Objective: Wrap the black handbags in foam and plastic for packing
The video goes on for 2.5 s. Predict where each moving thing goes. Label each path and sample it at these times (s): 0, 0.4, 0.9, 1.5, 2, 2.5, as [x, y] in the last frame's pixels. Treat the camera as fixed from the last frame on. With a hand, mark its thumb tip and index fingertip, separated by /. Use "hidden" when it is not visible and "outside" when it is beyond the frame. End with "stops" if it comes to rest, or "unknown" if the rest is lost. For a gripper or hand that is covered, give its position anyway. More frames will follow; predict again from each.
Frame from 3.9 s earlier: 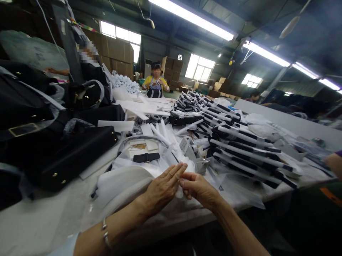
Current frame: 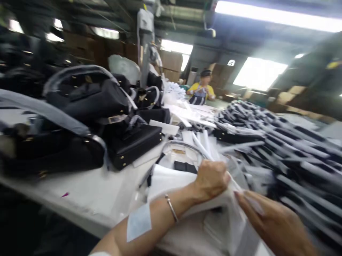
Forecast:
bundle of white foam strips: [187, 191] [197, 201] [218, 223] outside hidden hidden
left hand: [228, 173]/[224, 175] [235, 179]/[228, 179] [256, 189]/[250, 195] unknown
right hand: [239, 197]/[243, 206] [234, 235]/outside outside unknown

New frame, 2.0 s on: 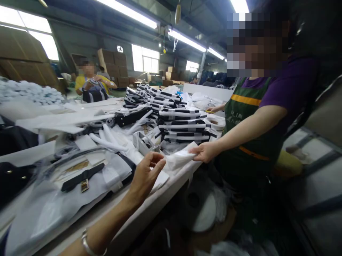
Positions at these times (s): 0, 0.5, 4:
small stack of white foam pieces: [179, 158] [186, 157] hidden
left hand: [167, 160]/[165, 159] [183, 179]/[183, 162] unknown

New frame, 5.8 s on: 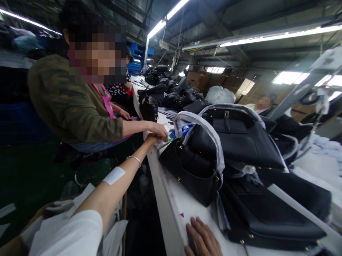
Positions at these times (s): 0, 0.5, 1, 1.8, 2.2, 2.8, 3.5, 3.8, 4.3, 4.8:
small stack of white foam pieces: [162, 143] [167, 123] hidden hidden hidden hidden hidden hidden hidden hidden

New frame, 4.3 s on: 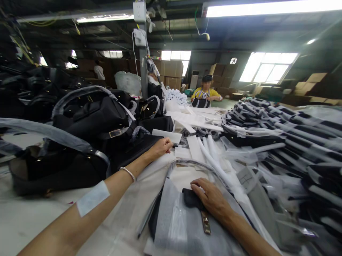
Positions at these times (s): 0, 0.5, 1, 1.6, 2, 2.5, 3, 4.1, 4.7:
paper hang tags on a string: [172, 156] [171, 162] [171, 157] [175, 203] [176, 201] [164, 186] [163, 173] [190, 184] [185, 185]
left hand: [172, 143]/[172, 147] [171, 165]/[171, 163] [169, 142]/[168, 145] [190, 158]/[187, 151] [193, 186]/[193, 190] [178, 167]/[180, 177] [171, 164]/[171, 173] [170, 173]/[172, 172] [164, 174]/[162, 176]
right hand: [192, 186]/[190, 189] [191, 186]/[193, 198] [191, 187]/[192, 197] [181, 163]/[181, 168] [196, 157]/[193, 163] [186, 161]/[190, 168] [188, 171]/[190, 175] [171, 177]/[169, 180] [174, 180]/[171, 177]

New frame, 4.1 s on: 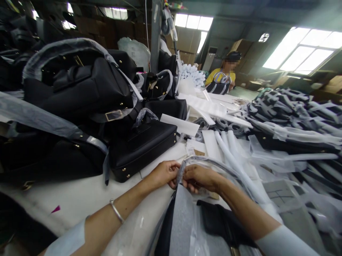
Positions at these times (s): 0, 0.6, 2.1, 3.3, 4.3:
paper hang tags on a string: [209, 194] [202, 192] [187, 180] [186, 174] [185, 173]
left hand: [183, 175]/[184, 171] [173, 173]/[172, 175] [181, 181]/[182, 175] [180, 175]/[180, 169] [179, 171]/[179, 162]
right hand: [184, 180]/[182, 183] [187, 184]/[183, 177] [185, 174]/[185, 177] [196, 179]/[192, 177] [183, 176]/[187, 169]

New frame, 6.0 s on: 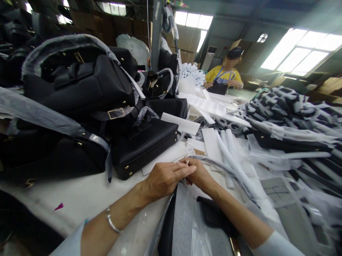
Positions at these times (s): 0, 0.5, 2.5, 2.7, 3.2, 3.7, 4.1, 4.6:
paper hang tags on a string: [183, 176] [180, 170] [163, 194] [163, 194] hidden hidden hidden hidden
coiled plastic-wrapped strap: hidden hidden [204, 125] [214, 133] [218, 182] [207, 180] [201, 175] [202, 173]
left hand: [182, 173]/[194, 165] [177, 164]/[171, 169] [212, 131]/[205, 131] [214, 132]/[209, 137] [221, 166]/[216, 173] [206, 173]/[206, 168] [201, 165]/[200, 163] [200, 163]/[203, 161]
right hand: [177, 168]/[179, 170] [182, 171]/[182, 174] [212, 151]/[208, 148] [227, 147]/[224, 140] [220, 184]/[216, 163] [209, 177]/[212, 174] [271, 163]/[268, 166] [261, 158]/[263, 152]

